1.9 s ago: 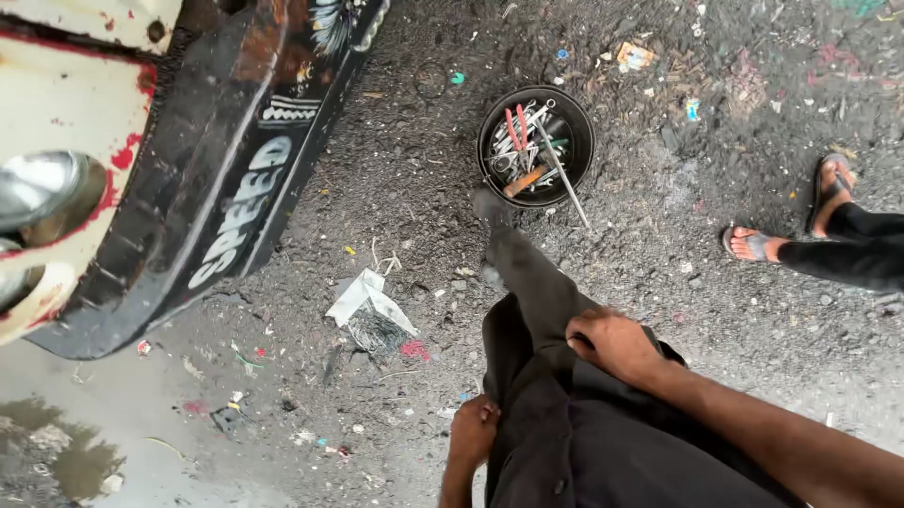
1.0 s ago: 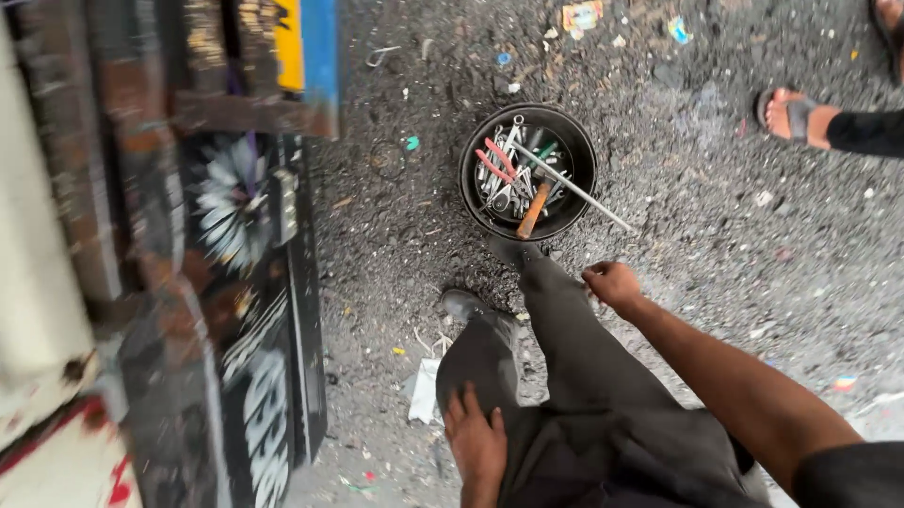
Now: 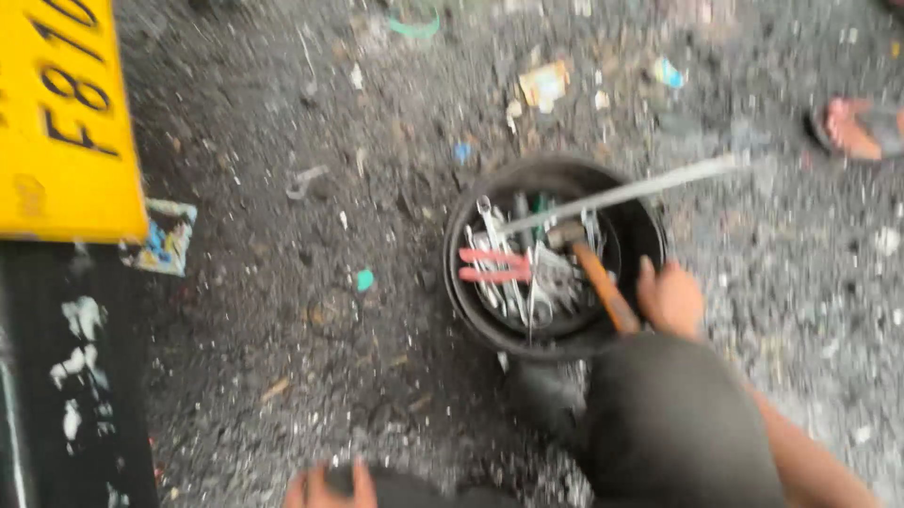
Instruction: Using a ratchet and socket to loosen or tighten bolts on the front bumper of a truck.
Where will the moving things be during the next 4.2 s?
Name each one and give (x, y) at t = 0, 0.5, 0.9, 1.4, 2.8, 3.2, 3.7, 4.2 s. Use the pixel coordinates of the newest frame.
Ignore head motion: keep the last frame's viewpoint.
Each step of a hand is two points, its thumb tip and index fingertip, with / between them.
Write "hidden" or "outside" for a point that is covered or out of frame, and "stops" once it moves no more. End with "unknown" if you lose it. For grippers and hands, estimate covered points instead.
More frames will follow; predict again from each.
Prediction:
black tool bucket: (555, 257) (556, 267) (546, 299) (530, 333) (498, 359) stops
silver ring spanner: (493, 233) (493, 233) (493, 233) (493, 233) (493, 233) (493, 255) (553, 197) (513, 231)
left hand: (354, 466)/(318, 465) (437, 308)/(416, 314) (467, 318)/(449, 330) (445, 323)/(436, 354) (426, 321)/(393, 311) (427, 322)/(390, 308) (431, 324)/(391, 308) (448, 302)/(451, 312)
right hand: (644, 263)/(666, 275) (650, 259)/(671, 261) (637, 251)/(654, 243) (636, 246)/(671, 253) (476, 279)/(474, 259) (499, 276)/(504, 265) (577, 183)/(575, 200) (557, 240)/(539, 238)

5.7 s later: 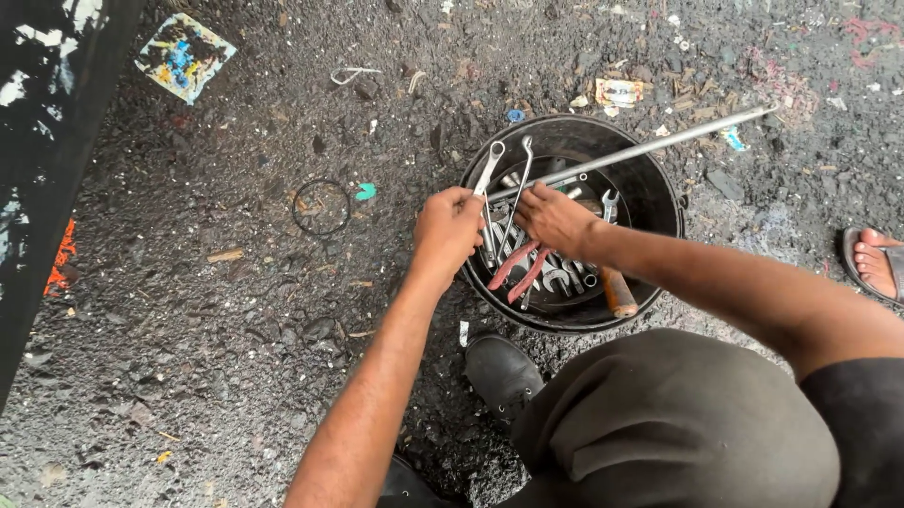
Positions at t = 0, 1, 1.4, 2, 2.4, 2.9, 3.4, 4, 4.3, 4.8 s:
silver ring spanner: (483, 183) (484, 181) (484, 183) (468, 201) (424, 180) (431, 196) (422, 197) (426, 202) (433, 200) (432, 206)
ratchet with dark grip: hidden (564, 232) (600, 208) (525, 247) (439, 246) (446, 253) (441, 253) (444, 256) stops
long steel rod: (631, 152) (631, 152) (631, 152) (631, 152) (631, 152) (631, 152) (631, 152) (699, 181) (696, 233) (649, 269)
left hand: (480, 197)/(484, 202) (485, 197)/(486, 202) (496, 201)/(490, 205) (495, 183)/(487, 191) (437, 163)/(442, 175) (444, 175)/(446, 188) (434, 173)/(436, 188) (438, 179)/(440, 193) stops
right hand: (545, 228)/(525, 206) (596, 220)/(593, 209) (623, 240)/(632, 237) (535, 249)/(534, 280) (504, 258)/(498, 233) (496, 267)/(479, 218) (489, 263)/(483, 218) (510, 243)/(518, 194) (507, 228)/(519, 196) (496, 248)/(500, 226)

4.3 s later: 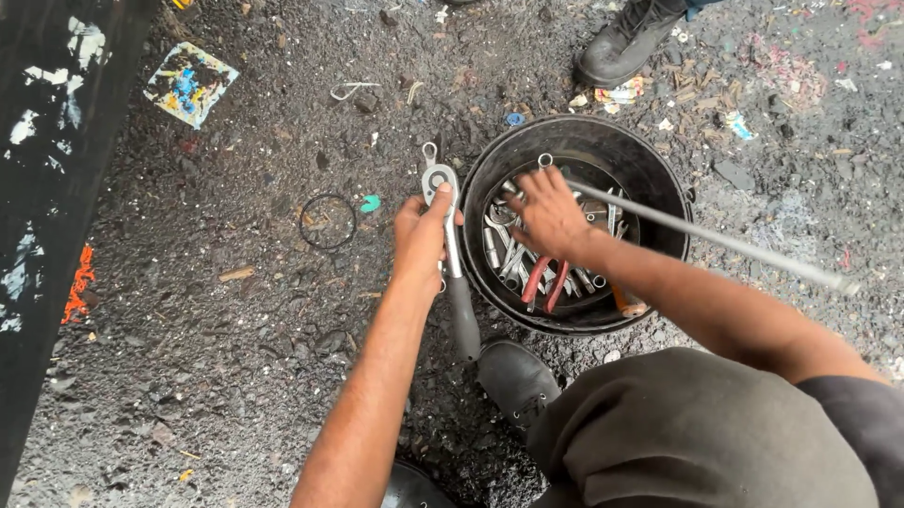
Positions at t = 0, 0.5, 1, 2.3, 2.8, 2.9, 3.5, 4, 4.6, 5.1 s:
silver ring spanner: (435, 209) (435, 215) (441, 214) (435, 181) (409, 133) (412, 116) (399, 125) (380, 102) (414, 111) (390, 151)
ratchet with dark grip: (453, 261) (456, 265) (460, 264) (453, 268) (437, 258) (434, 243) (418, 235) (407, 226) (423, 241) (439, 244)
deep silver socket: hidden hidden hidden (565, 177) (515, 10) outside (456, 36) (438, 2) (498, 14) (509, 32)
long steel rod: (692, 230) (616, 243) stops
left hand: (444, 186)/(447, 200) (446, 189)/(449, 202) (450, 189)/(452, 202) (422, 142)/(450, 168) (321, 78)/(427, 114) (309, 51)/(418, 103) (301, 57)/(417, 83) (261, 48)/(407, 47) (328, 62)/(426, 76) (324, 81)/(416, 92)
right hand: (512, 233)/(522, 200) (502, 254)/(505, 231) (503, 258)/(496, 231) (605, 160)/(584, 133) outside outside (526, 18)/outside outside outside outside/(526, 22)

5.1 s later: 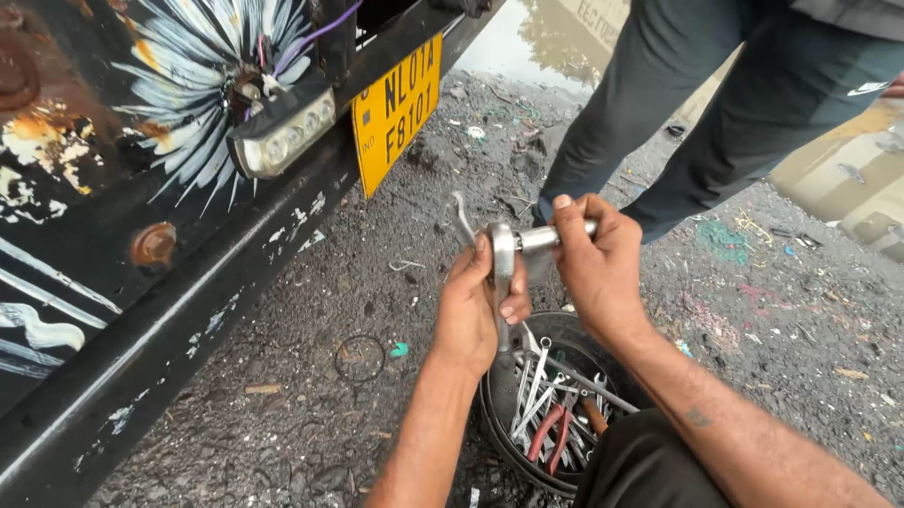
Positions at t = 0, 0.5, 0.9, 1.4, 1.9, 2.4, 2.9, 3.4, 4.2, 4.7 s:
silver ring spanner: (490, 271) (494, 275) (489, 271) (476, 267) (458, 273) (464, 277) (476, 277) (476, 279) (448, 260) hidden
ratchet with dark grip: (503, 322) (507, 328) (504, 326) (489, 326) (463, 317) (469, 327) (480, 329) (480, 325) (464, 317) (508, 269)
deep silver socket: (551, 236) (554, 235) (554, 235) (541, 240) (529, 258) (532, 258) (543, 252) (542, 255) hidden hidden
left hand: (475, 236)/(507, 250) (479, 236)/(514, 253) (476, 236)/(509, 245) (462, 241)/(494, 239) (458, 236)/(482, 245) (467, 238)/(490, 247) (478, 231)/(498, 244) (482, 231)/(503, 251) (427, 223)/(467, 229) (494, 245)/(495, 222)
right hand: (559, 202)/(556, 235) (571, 197)/(566, 233) (568, 199)/(563, 235) (564, 200)/(559, 236) (511, 258)/(496, 249) (512, 259)/(505, 245) (522, 253)/(522, 244) (520, 256)/(522, 244) (520, 239)/(498, 221) (504, 256)/(489, 237)

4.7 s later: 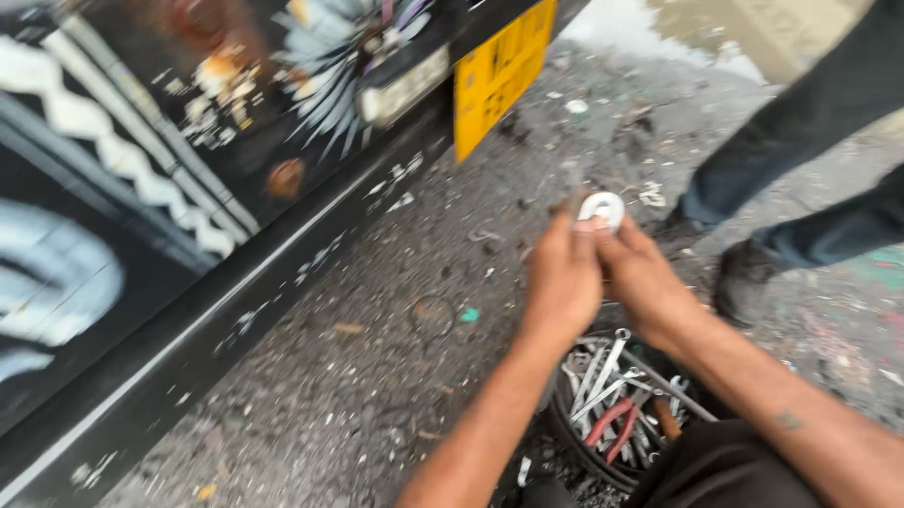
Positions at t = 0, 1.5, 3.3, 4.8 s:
silver ring spanner: hidden (289, 249) hidden outside
ratchet with dark grip: (593, 247) (553, 316) (452, 156) (472, 191)
deep silver socket: hidden (478, 265) outside (388, 43)
left hand: (583, 219)/(586, 195) (285, 182)/(353, 132) outside unknown
right hand: (591, 232)/(576, 211) (530, 252)/(508, 252) outside outside/(432, 27)

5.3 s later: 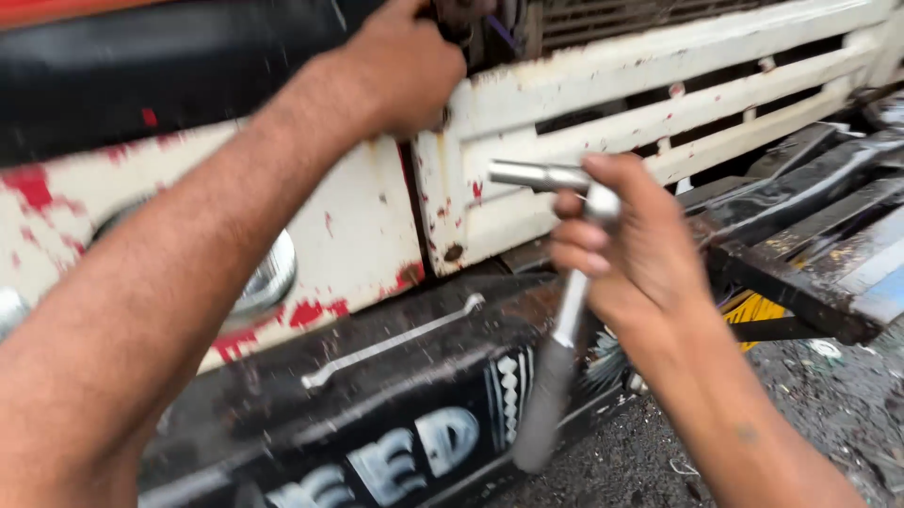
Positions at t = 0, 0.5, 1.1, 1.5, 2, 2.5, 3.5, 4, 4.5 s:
ratchet with dark grip: (568, 322) (456, 243) (429, 231) (433, 226) (420, 218) (406, 220) (381, 139) (384, 188) (387, 204)
deep silver socket: (537, 176) (453, 127) (458, 124) (458, 128) (461, 124) (445, 127) (429, 119) (432, 121) (449, 130)
left hand: (430, 117)/(421, 103) (407, 127)/(402, 125) (405, 130)/(410, 121) (403, 132)/(407, 118) (419, 106)/(421, 101) (361, 303)/(331, 213) (308, 148)/(294, 96) (332, 217)/(309, 199) unknown
right hand: (592, 160)/(595, 173) (498, 111)/(484, 127) (491, 95)/(474, 126) (503, 101)/(482, 131) (496, 95)/(477, 108) (493, 104)/(472, 115) (476, 93)/(459, 114) (467, 93)/(454, 110) (485, 100)/(466, 122)

